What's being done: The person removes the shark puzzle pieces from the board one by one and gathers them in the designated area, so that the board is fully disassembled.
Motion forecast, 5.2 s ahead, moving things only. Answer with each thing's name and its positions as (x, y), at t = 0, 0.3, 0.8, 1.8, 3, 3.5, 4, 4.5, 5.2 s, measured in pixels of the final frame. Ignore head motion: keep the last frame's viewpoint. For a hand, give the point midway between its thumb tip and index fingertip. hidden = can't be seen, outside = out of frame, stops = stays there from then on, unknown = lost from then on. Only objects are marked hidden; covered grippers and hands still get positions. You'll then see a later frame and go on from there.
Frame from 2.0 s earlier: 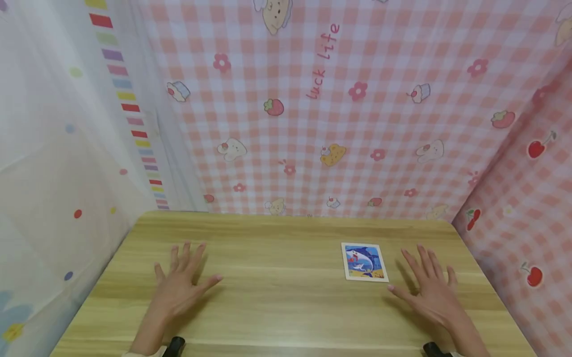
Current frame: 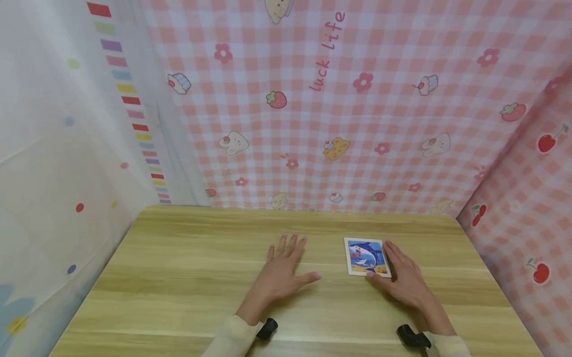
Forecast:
white shark puzzle board: (367, 257) (367, 257) (367, 257) (366, 257) (346, 267) (333, 269) (318, 271) (309, 273) (308, 273)
light blue and white puzzle piece: (355, 246) (355, 246) (355, 246) (354, 246) (335, 256) (322, 258) (306, 260) (297, 261) (296, 261)
dark blue puzzle piece: (366, 246) (366, 246) (366, 246) (365, 246) (346, 256) (332, 258) (318, 260) (308, 261) (308, 261)
sky blue corner puzzle piece: (376, 247) (376, 247) (376, 247) (375, 247) (357, 256) (344, 258) (329, 260) (320, 261) (317, 261)
red and blue puzzle piece: (356, 256) (356, 256) (356, 256) (355, 256) (336, 266) (322, 268) (307, 270) (297, 272) (297, 272)
right hand: (371, 254) (370, 254) (369, 255) (370, 255) (351, 265) (338, 268) (324, 270) (314, 271) (312, 267)

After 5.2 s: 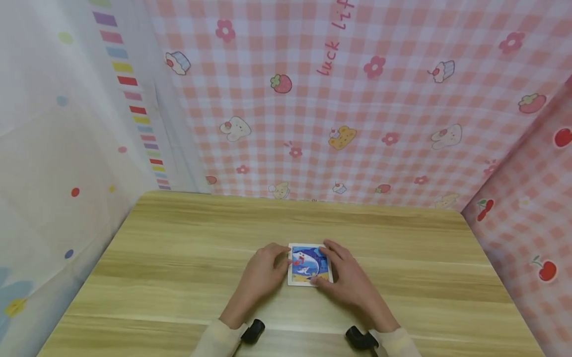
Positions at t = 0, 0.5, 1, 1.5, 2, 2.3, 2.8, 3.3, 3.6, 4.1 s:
light blue and white puzzle piece: (298, 253) (299, 253) (299, 253) (299, 253) (299, 253) (299, 253) (299, 254) (293, 250) (280, 245) (268, 248)
left hand: (289, 253) (294, 248) (293, 250) (294, 251) (294, 251) (295, 251) (294, 249) (286, 243) (274, 239) (265, 243)

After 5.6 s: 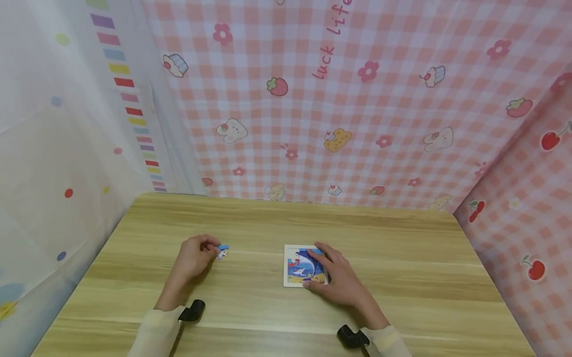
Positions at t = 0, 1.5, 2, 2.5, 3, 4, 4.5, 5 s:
dark blue puzzle piece: (304, 254) (304, 254) (304, 254) (304, 254) (305, 254) (301, 253) (288, 252) (271, 251)
left hand: (220, 245) (277, 242) (298, 250) (299, 253) (299, 252) (295, 247) (281, 248) (266, 247)

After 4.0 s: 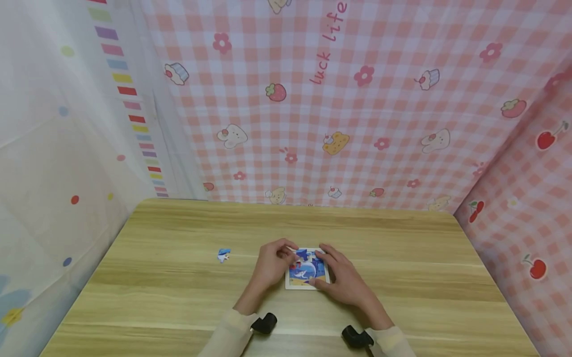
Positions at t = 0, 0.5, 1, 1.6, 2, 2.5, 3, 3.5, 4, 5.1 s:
dark blue puzzle piece: (302, 255) (288, 254) (272, 254) (257, 253) (248, 254) (244, 255) (242, 254) (241, 255) (239, 255) hidden
left hand: (296, 249) (282, 250) (267, 249) (252, 249) (243, 249) (239, 249) (238, 249) (239, 251) (238, 251) (275, 247)

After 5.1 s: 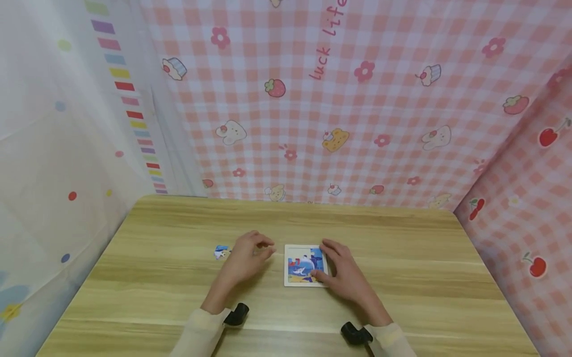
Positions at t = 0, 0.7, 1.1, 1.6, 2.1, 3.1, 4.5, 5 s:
sky blue corner puzzle piece: (316, 253) (316, 253) (316, 253) (316, 253) (316, 253) (317, 253) (284, 249) (265, 250)
left hand: (274, 245) (307, 246) (311, 250) (311, 251) (312, 250) (311, 251) (281, 246) (264, 246)

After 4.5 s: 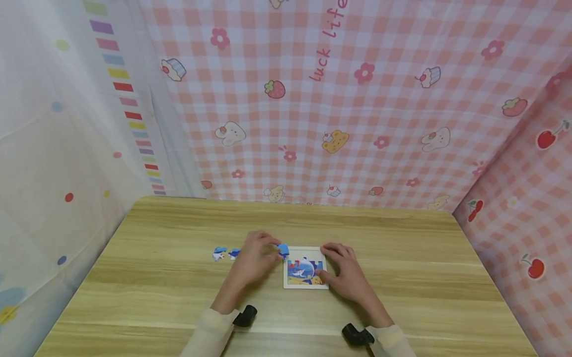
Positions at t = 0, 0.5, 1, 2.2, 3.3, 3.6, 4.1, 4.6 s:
sky blue corner puzzle piece: (283, 251) (264, 252) (254, 255) stops
left hand: (281, 248) (263, 247) (252, 250) (271, 248) (293, 263) stops
right hand: (317, 256) (316, 255) (316, 256) (316, 256) (302, 265) stops

